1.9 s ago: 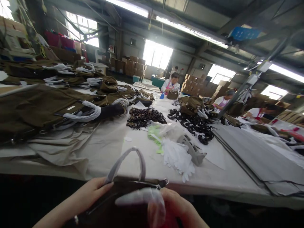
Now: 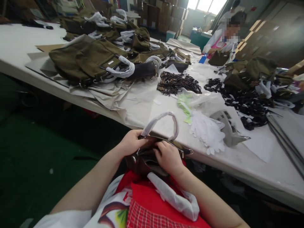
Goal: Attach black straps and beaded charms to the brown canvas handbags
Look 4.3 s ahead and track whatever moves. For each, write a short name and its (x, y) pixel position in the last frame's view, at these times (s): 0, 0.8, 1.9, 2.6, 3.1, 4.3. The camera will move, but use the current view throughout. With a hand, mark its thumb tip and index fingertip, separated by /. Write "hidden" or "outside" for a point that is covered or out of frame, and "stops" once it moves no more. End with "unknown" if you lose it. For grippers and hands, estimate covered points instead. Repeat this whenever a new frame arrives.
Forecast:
brown canvas handbag: (152, 158) (154, 153) (152, 156) (151, 158) (147, 153) (160, 159)
left hand: (152, 140)/(152, 139) (147, 136)/(147, 134) (150, 137)/(151, 134) (152, 141)/(152, 138) (154, 158)/(168, 148) (165, 140)/(164, 146)
right hand: (155, 149)/(154, 148) (188, 121)/(185, 123) (148, 147)/(143, 149) (147, 152)/(144, 150) (146, 157)/(145, 157) (160, 148)/(161, 152)

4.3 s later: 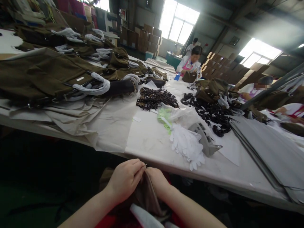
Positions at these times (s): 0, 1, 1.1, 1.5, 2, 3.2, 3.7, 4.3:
brown canvas handbag: (140, 193) (143, 184) (143, 185) (144, 185) (140, 192) (132, 198) (134, 196) (133, 198)
thin plastic loop fastener: hidden hidden hidden hidden (166, 128) (164, 189) (165, 187) (140, 174)
left hand: (144, 169)/(144, 175) (149, 156)/(147, 161) (148, 156)/(147, 161) (149, 157)/(147, 163) (139, 163)/(138, 169) (134, 162)/(139, 169) (135, 163)/(139, 169) (135, 165)/(140, 163)
right hand: (141, 176)/(142, 181) (163, 142)/(157, 140) (163, 144)/(157, 142) (160, 151)/(154, 149) (169, 139)/(165, 132) (142, 178)/(153, 188) (143, 178)/(153, 188) (140, 176)/(146, 184)

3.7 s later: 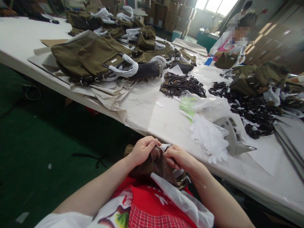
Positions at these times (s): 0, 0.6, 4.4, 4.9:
bunch of coiled black straps: hidden hidden (253, 124) (243, 74)
thin plastic loop fastener: (183, 168) (161, 151) hidden hidden
left hand: (157, 141)/(160, 147) (157, 143)/(161, 142) (260, 123)/(261, 121) (246, 75)/(248, 67)
right hand: (164, 155)/(172, 165) (160, 153)/(165, 160) unknown

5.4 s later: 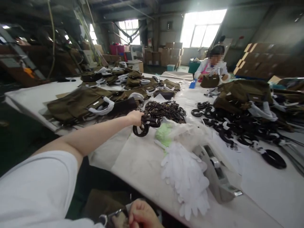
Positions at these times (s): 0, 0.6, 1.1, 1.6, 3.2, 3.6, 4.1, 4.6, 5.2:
brown canvas handbag: hidden (88, 225) (66, 223) (74, 219) (99, 222) (76, 223) (75, 227) (81, 219) (87, 207)
bunch of coiled black straps: (146, 124) (137, 128) stops
coiled black strap: hidden (154, 142) (145, 153) (140, 162) (139, 165) (132, 169) (132, 169) (133, 168) (132, 164)
thin plastic loop fastener: hidden hidden hidden (114, 193) hidden (117, 193) (118, 197) (120, 189) hidden
left hand: (142, 126)/(144, 117) (146, 144)/(150, 143) (141, 162)/(142, 157) (115, 183)/(117, 176) (129, 177)/(132, 171) (115, 192)/(115, 197) (115, 197)/(114, 203) (117, 192)/(115, 201) (117, 171)/(117, 177)

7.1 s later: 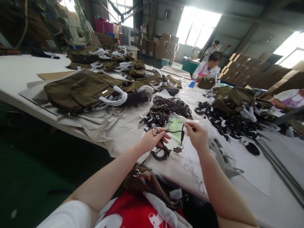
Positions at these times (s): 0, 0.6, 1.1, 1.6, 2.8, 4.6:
brown canvas handbag: (150, 185) (150, 185) (150, 185) (150, 185) (159, 187) (146, 180)
beaded charm with metal ring: (158, 134) (161, 157) (167, 163) (167, 169) (204, 186) (164, 193)
black cord charm with flower pendant: (181, 141) (181, 153) stops
left hand: (167, 132)/(168, 133) (168, 165)/(170, 169) (171, 169)/(167, 174) (170, 165)/(173, 156) (159, 159)/(157, 168) (166, 173)/(159, 176)
right hand: (186, 125)/(186, 124) (166, 159)/(160, 154) (172, 160)/(171, 163) (173, 159)/(171, 164) (213, 170)/(214, 177) (164, 174)/(162, 177)

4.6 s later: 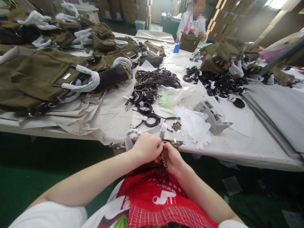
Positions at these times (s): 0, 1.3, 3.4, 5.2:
brown canvas handbag: (145, 155) (147, 154) outside hidden
brown canvas handbag: (33, 81) (33, 81) (33, 81) (87, 136)
left hand: (162, 143)/(156, 148) (159, 148)/(155, 152) (108, 124)/(103, 117) (17, 89)/(48, 97)
right hand: (161, 146)/(159, 148) (165, 146)/(164, 152) outside/(243, 7) (144, 159)/(143, 131)

